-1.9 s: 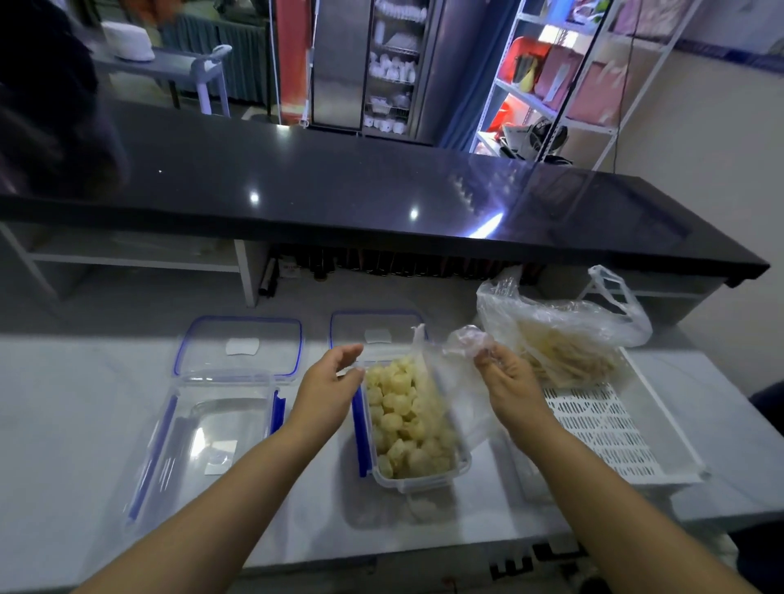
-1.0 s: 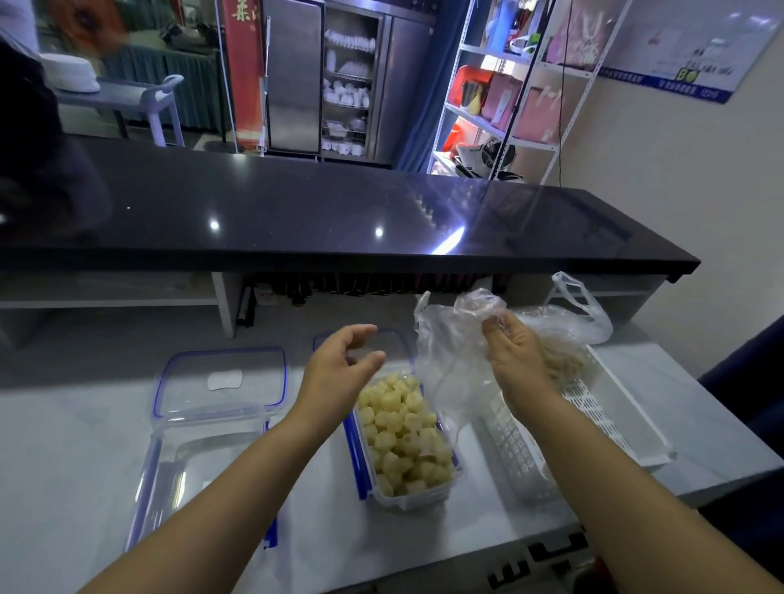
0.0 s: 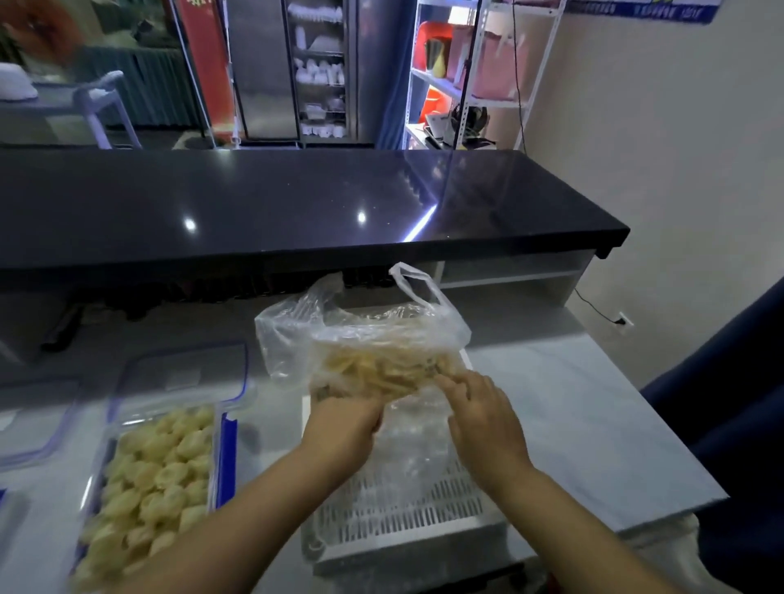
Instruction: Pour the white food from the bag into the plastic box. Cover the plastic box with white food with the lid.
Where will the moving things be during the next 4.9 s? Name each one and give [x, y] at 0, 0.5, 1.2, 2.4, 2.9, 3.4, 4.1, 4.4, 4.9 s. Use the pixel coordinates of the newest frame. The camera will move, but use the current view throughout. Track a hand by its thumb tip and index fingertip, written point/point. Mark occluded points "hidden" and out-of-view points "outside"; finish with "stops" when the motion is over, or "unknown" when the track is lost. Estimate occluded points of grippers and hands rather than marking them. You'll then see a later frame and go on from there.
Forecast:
empty clear plastic bag: [407, 451] [397, 467] [396, 455] stops
clear blue-rimmed lid with a blue label: [181, 378] [181, 378] [181, 378] [156, 359] [102, 331] [128, 458] [137, 480] [155, 477] [155, 469]
left hand: [364, 416]/[375, 420] [373, 467]/[371, 450] [224, 404]/[229, 404] [72, 396]/[64, 371] outside/[7, 312] [51, 470]/[85, 437] [77, 490]/[79, 444] [78, 492]/[78, 446] [87, 482]/[76, 475]
right hand: [452, 424]/[438, 385] [402, 452]/[401, 429] [284, 371]/[290, 381] [204, 372]/[217, 321] [149, 355]/[140, 338] [115, 541]/[112, 519] [118, 572]/[123, 544] [181, 474]/[206, 445] [176, 461]/[182, 452]

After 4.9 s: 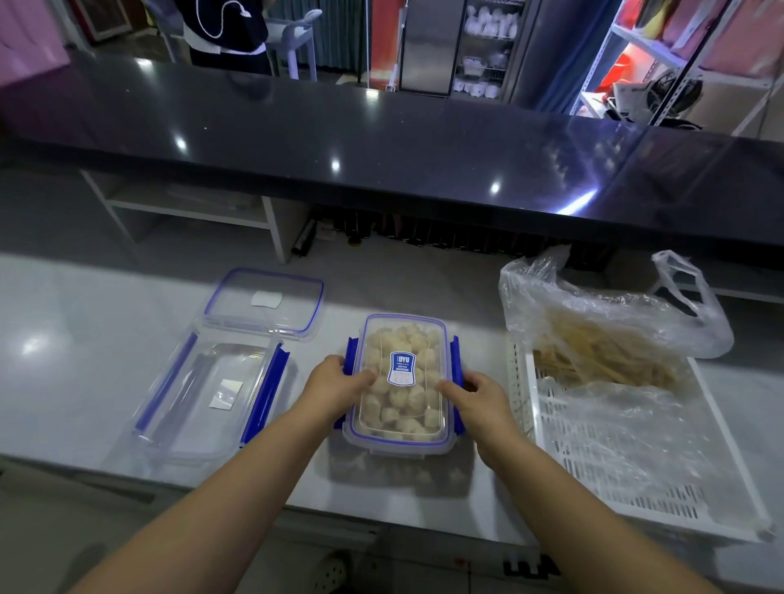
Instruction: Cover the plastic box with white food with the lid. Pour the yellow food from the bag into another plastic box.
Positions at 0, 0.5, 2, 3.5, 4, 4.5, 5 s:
clear blue-rimmed lid with a blue label: [402, 376] [394, 365] stops
plastic bag of yellow food: [609, 328] [609, 328] [604, 333] [265, 243] [155, 257] [203, 317] [200, 325]
left hand: [374, 369]/[355, 361] [362, 352]/[363, 336] [577, 321]/[584, 256] [245, 51]/[232, 77] [86, 127]/[70, 142] [125, 229]/[129, 243] [130, 249]/[135, 277]
right hand: [438, 376]/[440, 370] [428, 369]/[425, 363] [666, 312]/[659, 318] [331, 74]/[330, 60] [187, 230]/[200, 266] [228, 203]/[209, 231] [227, 198]/[206, 216]

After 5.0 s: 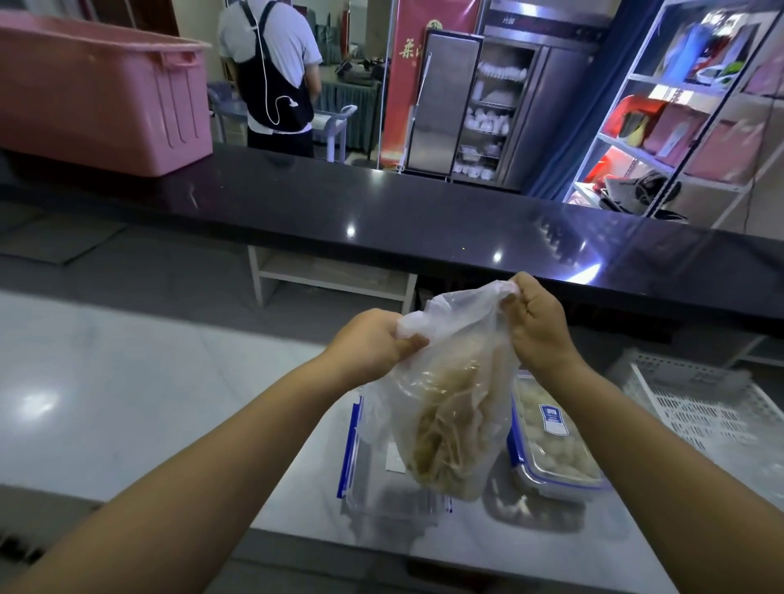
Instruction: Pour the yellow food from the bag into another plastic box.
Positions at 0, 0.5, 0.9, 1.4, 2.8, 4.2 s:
plastic bag of yellow food: [451, 392] [442, 410] [427, 421] [421, 418] [416, 421] [432, 415]
left hand: [429, 331]/[417, 352] [405, 344]/[393, 365] [373, 363]/[359, 375] [369, 379]/[357, 324] [358, 356]/[350, 376] [420, 463]/[396, 369]
right hand: [501, 292]/[508, 309] [480, 309]/[490, 323] [432, 328]/[438, 343] [416, 316]/[408, 320] [488, 350]/[483, 361] [450, 319]/[445, 329]

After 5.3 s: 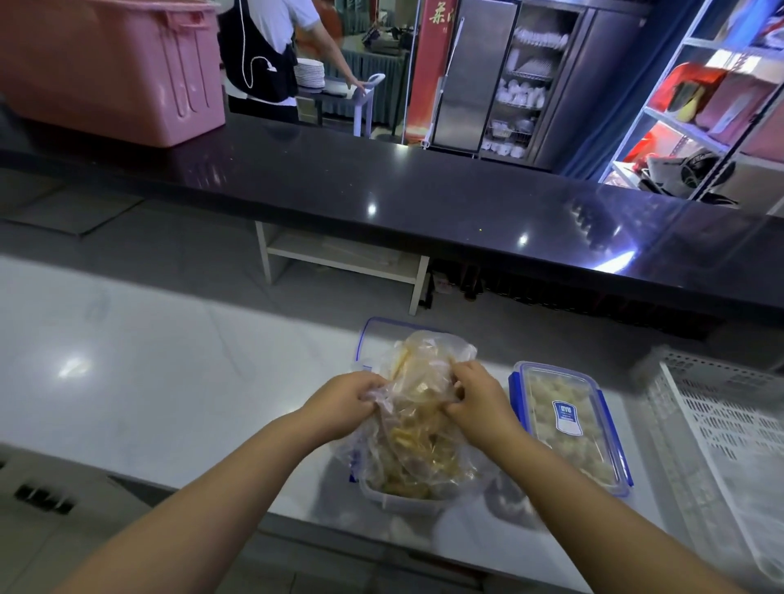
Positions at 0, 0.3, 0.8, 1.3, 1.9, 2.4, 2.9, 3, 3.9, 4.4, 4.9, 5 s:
plastic bag of yellow food: [414, 423] [416, 425] [418, 427] [412, 426] [408, 445] [417, 435] [412, 434] [411, 430] [407, 416] [423, 409] [431, 374] [431, 371]
left hand: [370, 400]/[389, 383] [414, 434]/[411, 343] [386, 426]/[374, 440] [378, 421]/[355, 422] [365, 426]/[349, 432] [386, 401]/[390, 397] [390, 370]/[391, 379] [392, 368]/[399, 358] [410, 353]/[412, 349] [425, 507]/[394, 403] [420, 432]/[407, 355] [418, 431]/[399, 348]
right hand: [441, 399]/[442, 389] [428, 386]/[429, 383] [429, 367]/[444, 344] [424, 366]/[427, 377] [390, 397]/[386, 373] [436, 362]/[423, 347] [450, 414]/[461, 409] [450, 399]/[464, 399] [468, 336]/[471, 334] [468, 341]/[471, 338] [474, 320]/[476, 315] [474, 313]/[478, 310]

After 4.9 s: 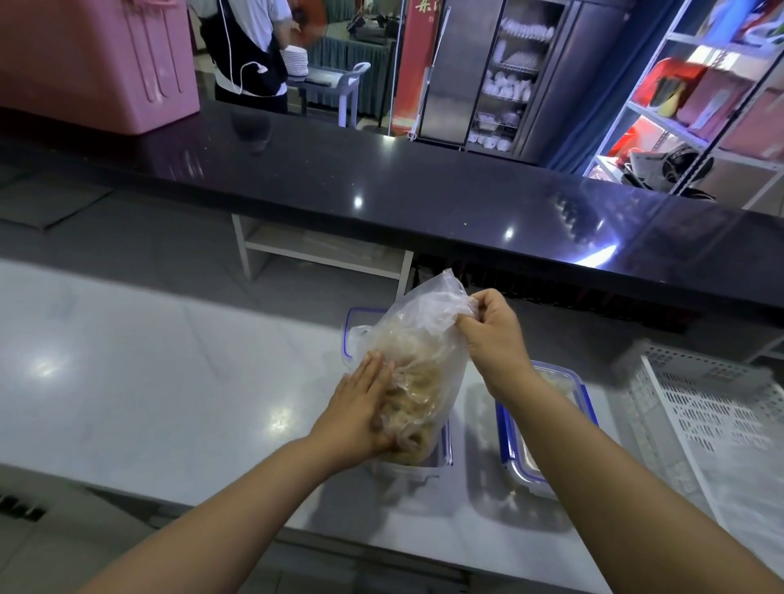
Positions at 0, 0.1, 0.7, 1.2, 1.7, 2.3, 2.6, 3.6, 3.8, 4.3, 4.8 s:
plastic bag of yellow food: [414, 374] [414, 370] [410, 366] [393, 388] [390, 397] [407, 407] [404, 410] [400, 402] [413, 394] stops
left hand: [404, 432]/[390, 353] [401, 432]/[381, 346] [394, 406]/[365, 330] [382, 387]/[369, 340] [360, 414]/[362, 347] [413, 384]/[411, 362] [398, 383]/[411, 369] [403, 361]/[384, 326] [420, 407]/[419, 331] [427, 359]/[427, 359] [423, 371]/[429, 339]
right hand: [458, 317]/[460, 313] [458, 310]/[461, 307] [451, 299]/[456, 284] [410, 394]/[404, 361] [415, 392]/[407, 374] [427, 406]/[429, 343] [415, 401]/[401, 349] [427, 374]/[412, 345] [436, 337]/[422, 344] [457, 328]/[455, 314] [432, 344]/[432, 327]

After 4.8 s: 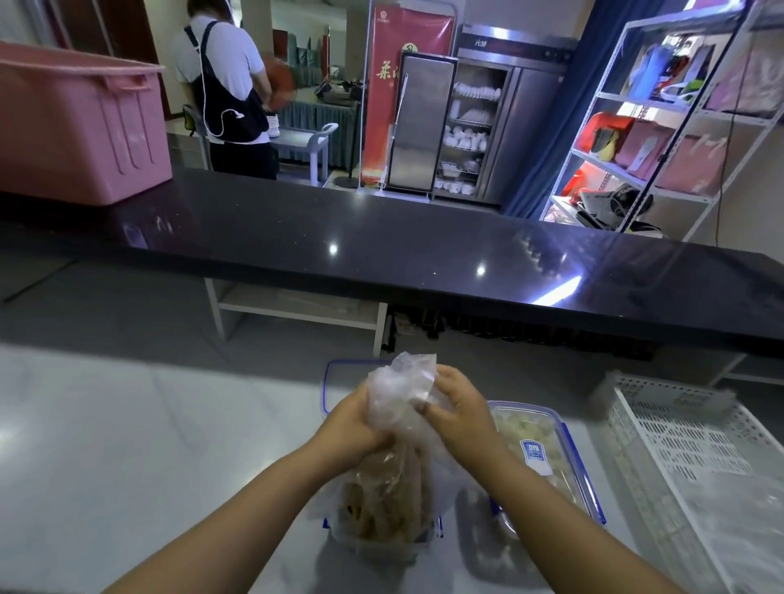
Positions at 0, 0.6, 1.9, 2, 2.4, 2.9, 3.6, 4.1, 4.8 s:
plastic bag of yellow food: [392, 456] [388, 441] [394, 457] [396, 452] [382, 460] [386, 473] [373, 470] [378, 463] [385, 466]
left hand: [404, 426]/[407, 393] [391, 410]/[362, 336] [420, 382]/[418, 359] [407, 383]/[408, 365] [393, 386]/[393, 372] [392, 434]/[402, 406] [390, 440]/[369, 393] [384, 433]/[371, 380] [375, 503]/[364, 403]
right hand: [410, 398]/[409, 380] [429, 347]/[429, 309] [444, 372]/[434, 364] [446, 381]/[426, 351] [411, 449]/[398, 393] [402, 410]/[402, 429] [382, 441]/[376, 434] [387, 408]/[379, 403] [392, 424]/[391, 421]

